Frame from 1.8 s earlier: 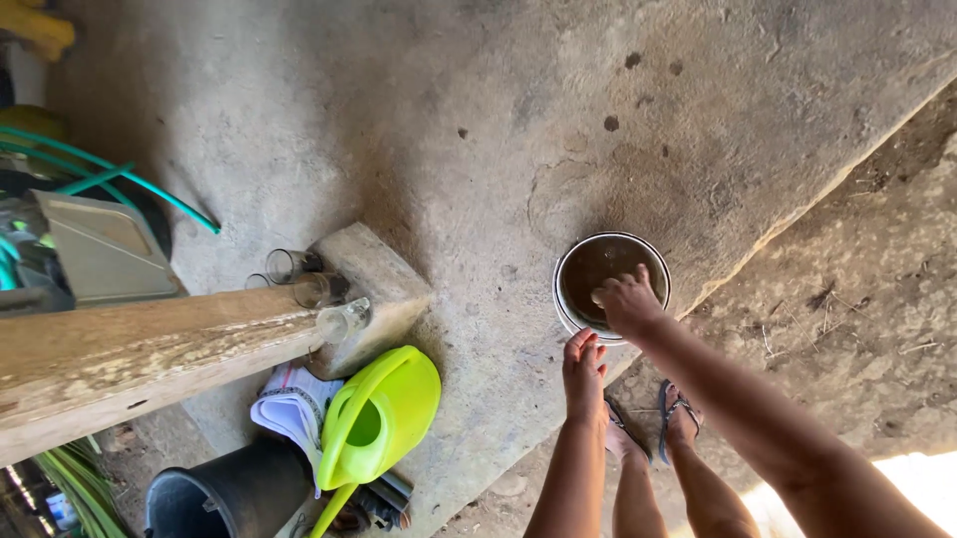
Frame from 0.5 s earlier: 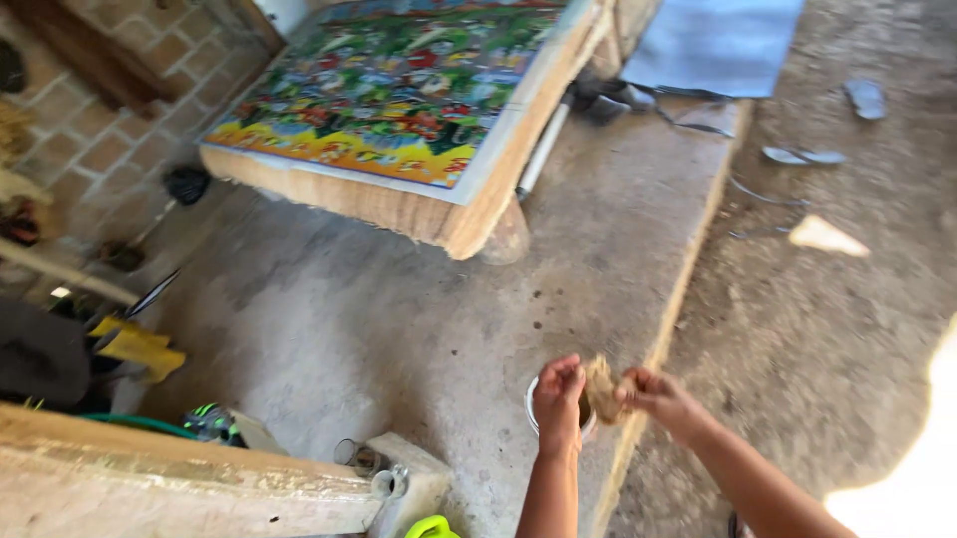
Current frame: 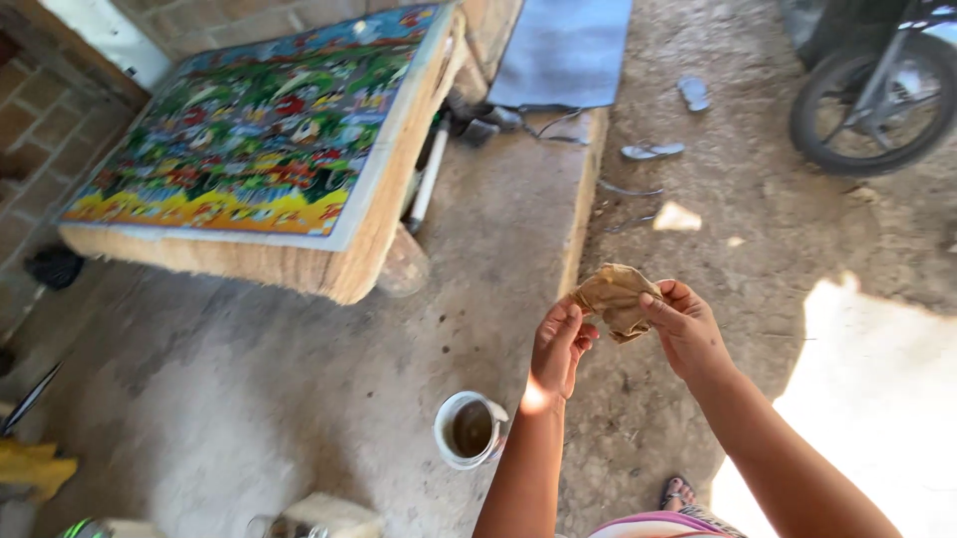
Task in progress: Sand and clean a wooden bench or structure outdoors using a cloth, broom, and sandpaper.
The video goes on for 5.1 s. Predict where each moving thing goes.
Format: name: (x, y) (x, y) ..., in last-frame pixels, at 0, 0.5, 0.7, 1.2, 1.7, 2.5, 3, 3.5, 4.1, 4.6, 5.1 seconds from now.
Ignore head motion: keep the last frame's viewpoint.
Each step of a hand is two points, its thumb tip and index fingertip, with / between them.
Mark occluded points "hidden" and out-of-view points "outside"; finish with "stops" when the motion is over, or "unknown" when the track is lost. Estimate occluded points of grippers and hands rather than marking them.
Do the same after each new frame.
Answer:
brown wiping cloth: (616, 299) (650, 239) (687, 215) (734, 156) (878, 175) outside outside outside outside outside outside
left hand: (576, 310)/(578, 294) (609, 213)/(611, 216) (641, 180)/(643, 185) (745, 154)/(750, 153) (823, 65)/(848, 49) outside outside outside outside outside outside
right hand: (648, 297)/(651, 289) (680, 245)/(708, 229) (726, 228)/(753, 220) (788, 152)/(749, 147) (922, 182)/(919, 164) outside outside outside outside outside outside

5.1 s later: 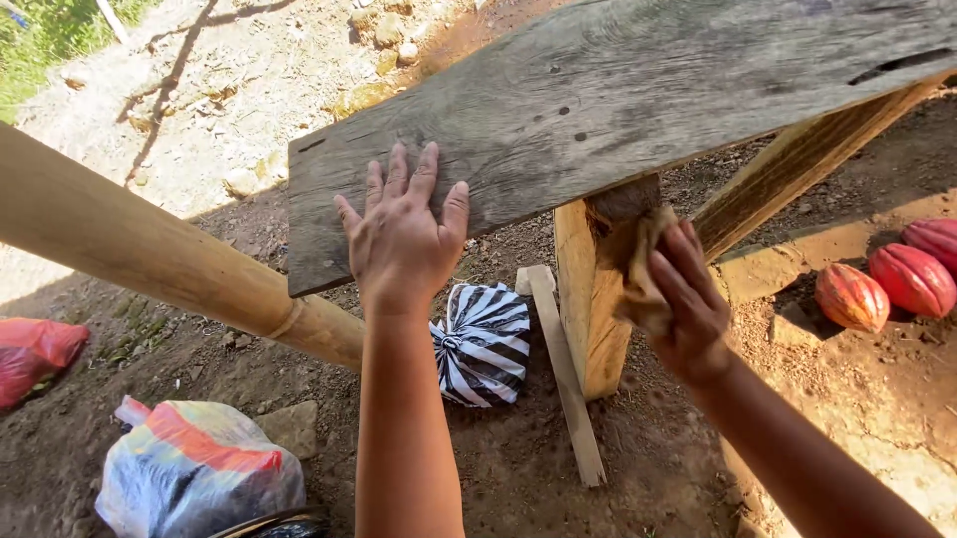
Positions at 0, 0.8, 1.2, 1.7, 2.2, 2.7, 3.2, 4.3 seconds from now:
brown wiping cloth: (641, 269) (613, 333) (835, 165) (805, 184) (673, 282) (649, 292) (644, 291) (805, 175)
left hand: (462, 182)/(431, 144) (462, 194)/(431, 150) (460, 197)/(428, 154) (464, 201)/(436, 155) (452, 203)/(427, 158) (438, 199)/(419, 152) (443, 197)/(422, 152) (447, 202)/(420, 154)
right hand: (610, 307)/(630, 265) (614, 358)/(608, 337) (828, 181)/(840, 168) (784, 197)/(778, 178) (681, 295)/(668, 285) (660, 311)/(645, 277) (650, 306)/(646, 271) (786, 176)/(811, 144)

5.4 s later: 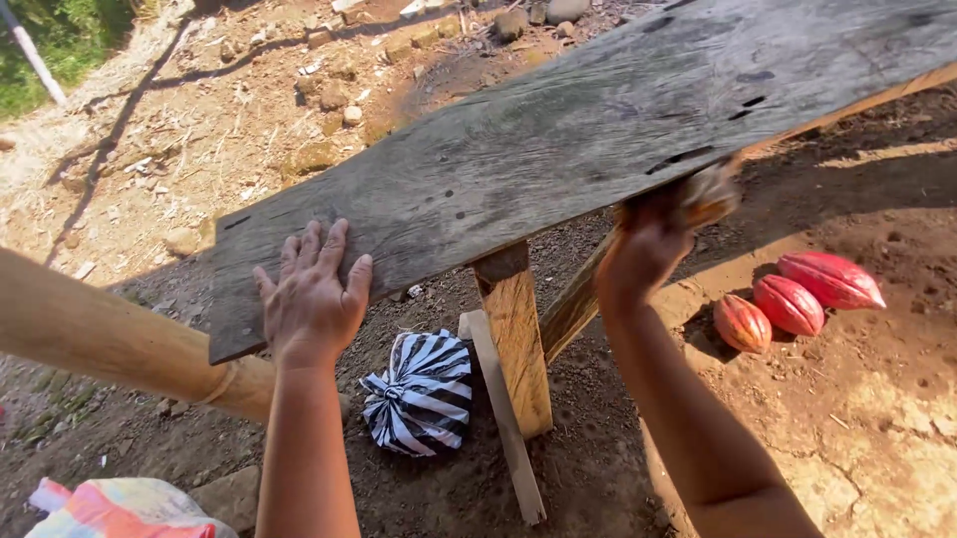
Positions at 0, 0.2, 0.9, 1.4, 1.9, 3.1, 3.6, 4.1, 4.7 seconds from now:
brown wiping cloth: (700, 199) (610, 240) (366, 332) (451, 358) (503, 374) (487, 355) (482, 294) (487, 330) (482, 309)
left hand: (364, 257)/(335, 218) (362, 254)/(334, 217) (333, 232)/(335, 199) (366, 238)/(338, 196) (368, 239)/(339, 198) (364, 232)/(330, 196) (353, 232)/(368, 257) (337, 237)/(307, 209) (348, 240)/(307, 198)
right hand: (659, 201)/(668, 180) (608, 236)/(625, 210) (340, 351)/(330, 332) (421, 300)/(393, 285) (501, 415)/(504, 408) (446, 314)/(434, 279) (461, 398)/(458, 378) (482, 364)/(488, 356) (444, 342)/(441, 327)

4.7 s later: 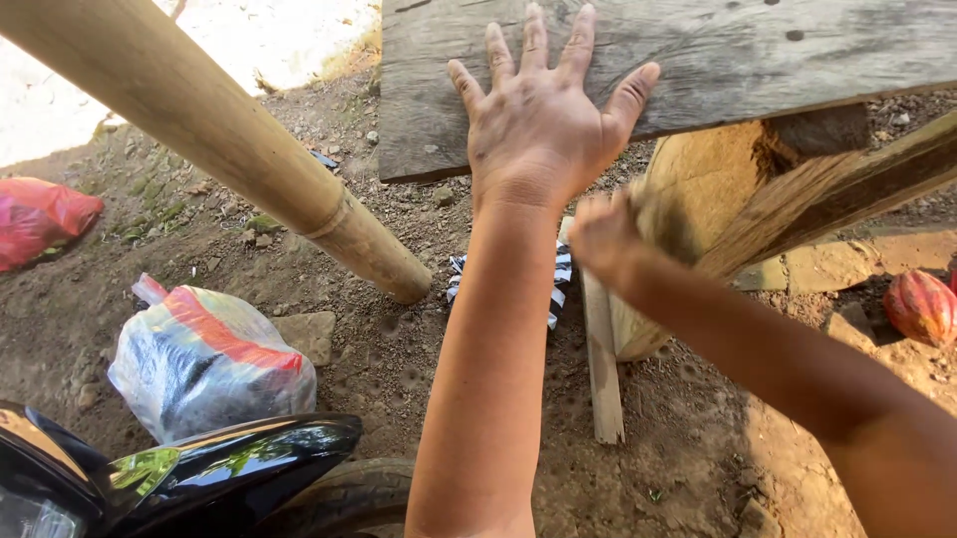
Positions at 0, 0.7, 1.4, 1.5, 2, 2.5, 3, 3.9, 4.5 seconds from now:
brown wiping cloth: (659, 221) (722, 321) (715, 318) (751, 251) (683, 257) (704, 190) (686, 247) (653, 329) (608, 370)
left hand: (653, 65)/outside (650, 64)/outside (567, 99)/(531, 23) (547, 104)/(518, 29) (512, 99)/(490, 32) (505, 104)/(486, 38) (519, 100)/(501, 31) (539, 100)/(518, 33) (573, 99)/(544, 24)
right hand: (599, 248)/(597, 229) (715, 341)/(706, 332) (726, 324)/(730, 313) (740, 272)/(756, 246) (695, 279)/(696, 253) (709, 232)/(703, 200) (672, 278)/(678, 252) (639, 360)/(642, 332) (637, 369)/(631, 364)

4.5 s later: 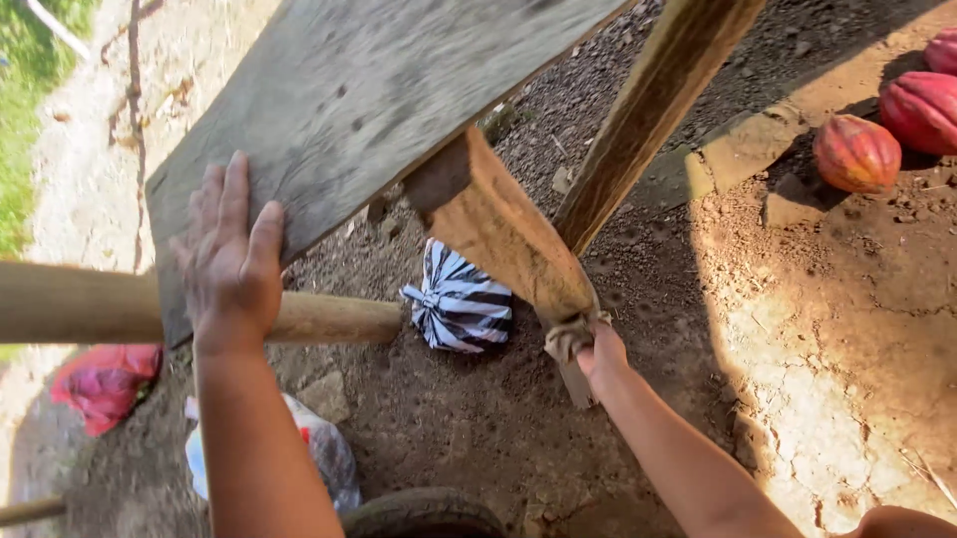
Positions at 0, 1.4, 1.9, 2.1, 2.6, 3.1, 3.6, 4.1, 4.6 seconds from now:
brown wiping cloth: (573, 335) (500, 231) (488, 182) (485, 169) (514, 230) (510, 249) (499, 261) (485, 277) (495, 300)
left hand: (275, 207)/(234, 156) (321, 137)/(319, 146) unknown
right hand: (597, 323)/(594, 319) (495, 259)/(492, 258) (471, 265)/(469, 261) (490, 214)/(490, 189) (524, 281)/(517, 261) (495, 297)/(502, 282) (521, 307)/(531, 292) (517, 290)/(527, 287) (560, 329)/(491, 276)

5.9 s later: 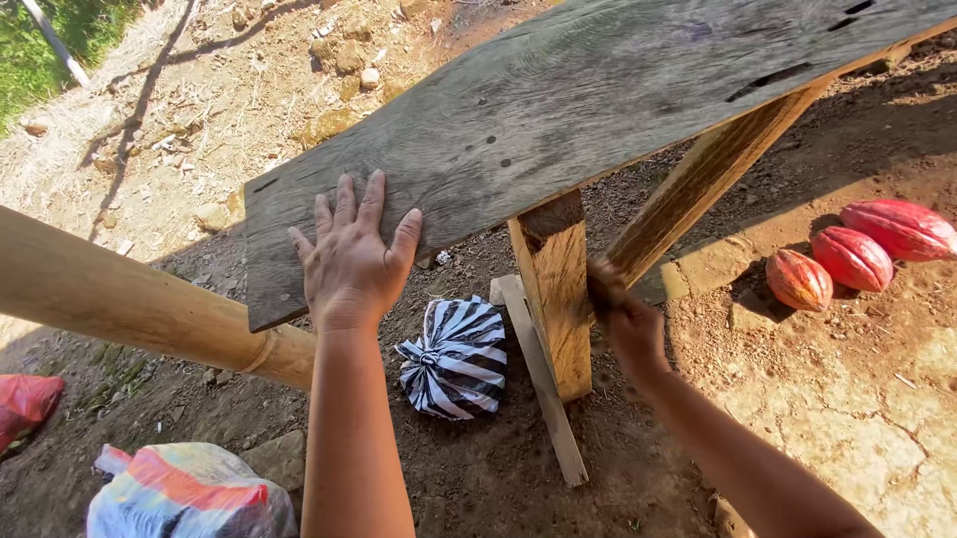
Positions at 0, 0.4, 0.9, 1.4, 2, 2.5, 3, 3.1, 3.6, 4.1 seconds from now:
brown wiping cloth: (604, 284) (604, 237) (524, 259) (948, 66) (702, 165) (424, 278) (535, 363) (543, 334) (536, 306) (528, 273)
left hand: (416, 213)/(373, 171) (416, 212)/(373, 173) (419, 212)/(377, 172) (429, 213)/(386, 171) (429, 220)/(385, 179) (388, 210)/(364, 166) (395, 230)/(355, 190) (394, 230)/(354, 189) (390, 230)/(349, 186) (382, 233)/(345, 188)
right hand: (603, 291)/(591, 284) (603, 251)/(600, 231) (543, 277)/(521, 274) (944, 82)/(905, 66) (663, 187)/(676, 183) (459, 317)/(445, 309) (544, 387)/(548, 391) (530, 363)/(527, 359) (477, 274)/(469, 246) (507, 313)/(508, 306)

